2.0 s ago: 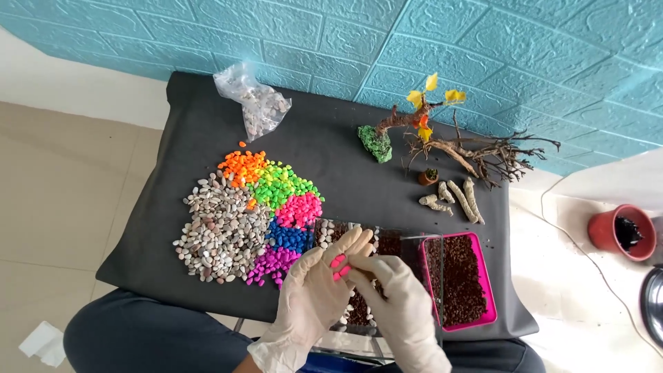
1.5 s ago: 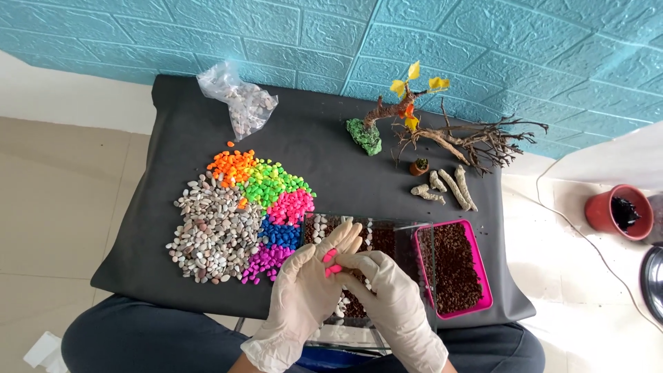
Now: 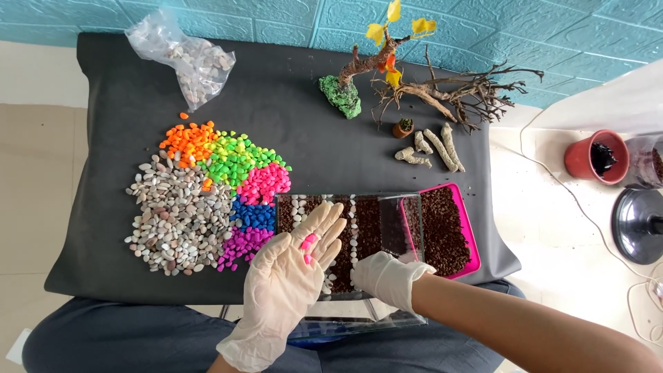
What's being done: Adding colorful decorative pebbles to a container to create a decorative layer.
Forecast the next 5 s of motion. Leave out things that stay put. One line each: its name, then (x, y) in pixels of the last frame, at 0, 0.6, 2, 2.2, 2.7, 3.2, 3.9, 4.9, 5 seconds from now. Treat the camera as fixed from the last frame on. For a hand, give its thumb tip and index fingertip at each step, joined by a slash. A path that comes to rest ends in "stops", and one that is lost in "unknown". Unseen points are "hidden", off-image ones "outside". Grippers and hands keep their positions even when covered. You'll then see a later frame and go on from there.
handful of pink pebbles: (308, 247) (300, 249) (306, 250) (303, 249) (295, 246) (298, 252) (297, 256) (296, 243) (298, 242)
right hand: (375, 279)/(370, 278) (360, 259)/(353, 252) (383, 273)/(380, 272) (383, 273)/(381, 272) (379, 271)/(376, 270) (378, 252)/(372, 253) (313, 277)/(309, 263) (380, 276)/(378, 275) (379, 275)/(376, 272)

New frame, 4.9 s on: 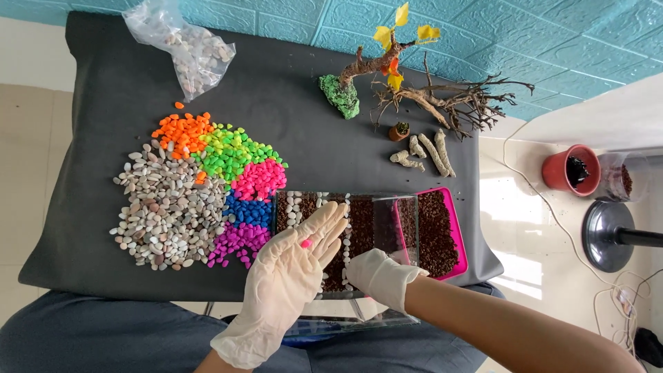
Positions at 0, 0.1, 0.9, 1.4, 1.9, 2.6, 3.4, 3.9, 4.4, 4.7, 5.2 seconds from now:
left hand: (293, 235)/(332, 207) (293, 235)/(333, 208) (288, 238)/(328, 210) (289, 241)/(328, 217) (290, 236)/(329, 209) (284, 232)/(323, 205) (283, 236)/(322, 208) (202, 212)/(224, 208) (280, 195)/(288, 189) (274, 177)/(262, 183) (274, 175)/(274, 175)
right hand: (373, 280)/(371, 278) (372, 279)/(369, 275) (374, 270)/(371, 271) (316, 262)/(308, 246) (375, 273)/(375, 269) (360, 283)/(359, 284) (373, 283)/(365, 281) unknown

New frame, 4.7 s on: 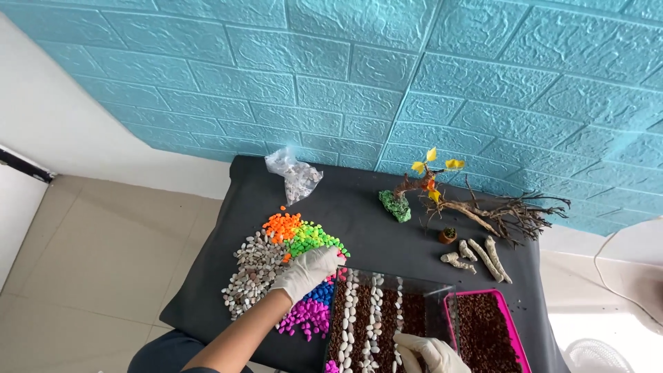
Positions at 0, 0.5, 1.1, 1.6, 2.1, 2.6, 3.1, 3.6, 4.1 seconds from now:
handful of pink pebbles: hidden hidden hidden hidden (345, 326) (345, 331) (339, 316) (341, 312) (342, 308)
left hand: (340, 260)/(330, 264) (340, 259)/(340, 260) (320, 256)/(330, 247) (309, 249)/(310, 240) (346, 298)/(361, 286) (346, 299)/(379, 282) (341, 292)/(366, 275) (344, 289)/(370, 275) (344, 285)/(371, 272)
right hand: (403, 347)/(401, 342) (401, 347)/(398, 339) (398, 341)/(395, 332) (405, 342)/(402, 330) (416, 353)/(411, 334) (370, 344)/(366, 326) (433, 363)/(412, 354) (422, 360)/(419, 357) (424, 368)/(426, 367)

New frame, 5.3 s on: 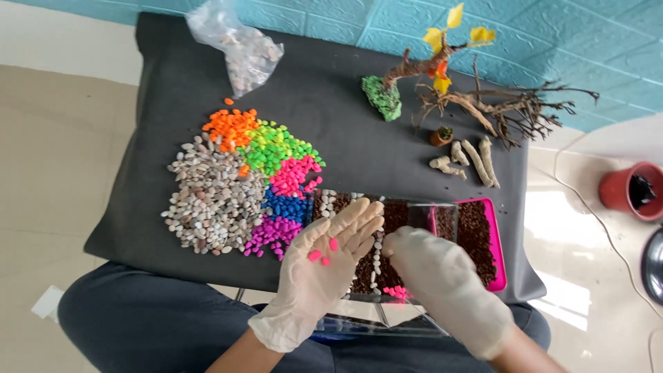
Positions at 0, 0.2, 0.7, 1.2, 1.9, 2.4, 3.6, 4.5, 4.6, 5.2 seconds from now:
left hand: (325, 223)/(362, 204) (328, 224)/(343, 220) (326, 219)/(365, 199) (327, 215)/(370, 199) (323, 214)/(366, 198) (328, 223)/(367, 203) (331, 216)/(372, 201) (326, 216)/(367, 200) (327, 220)/(365, 202) (325, 223)/(366, 206)
right hand: (423, 238)/(424, 241) (358, 258)/(347, 237) (401, 266)/(389, 247) (405, 273)/(400, 273) (403, 277)/(398, 271) (383, 265)/(377, 253) (413, 284)/(414, 284) (418, 256)/(412, 252) (402, 258)/(399, 250) (330, 267)/(320, 252)

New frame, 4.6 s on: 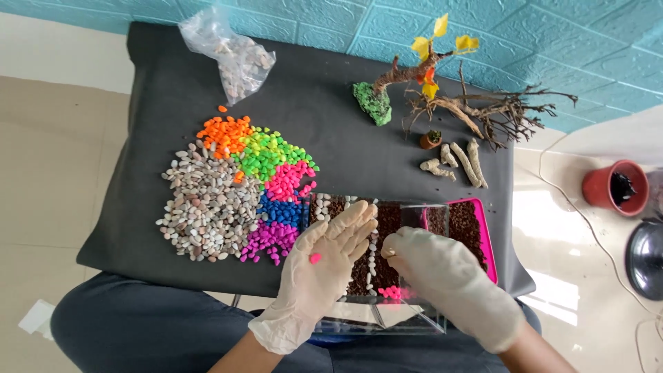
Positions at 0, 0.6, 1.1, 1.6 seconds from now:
right hand: (397, 260)/(393, 253) (329, 271)/(319, 256) (402, 286)/(403, 285) (402, 296)/(397, 294)

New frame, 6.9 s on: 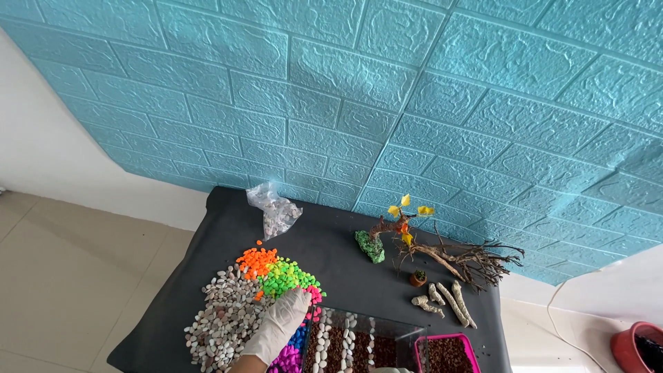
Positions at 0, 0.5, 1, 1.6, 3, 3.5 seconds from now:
handful of pink pebbles: hidden hidden (304, 294) (307, 323) (333, 339) (308, 335)
left hand: (306, 296)/(304, 303) (305, 300)/(307, 292) (301, 285)/(310, 288) (299, 296)/(310, 295) (326, 317)/(347, 303) (295, 314)/(316, 298)

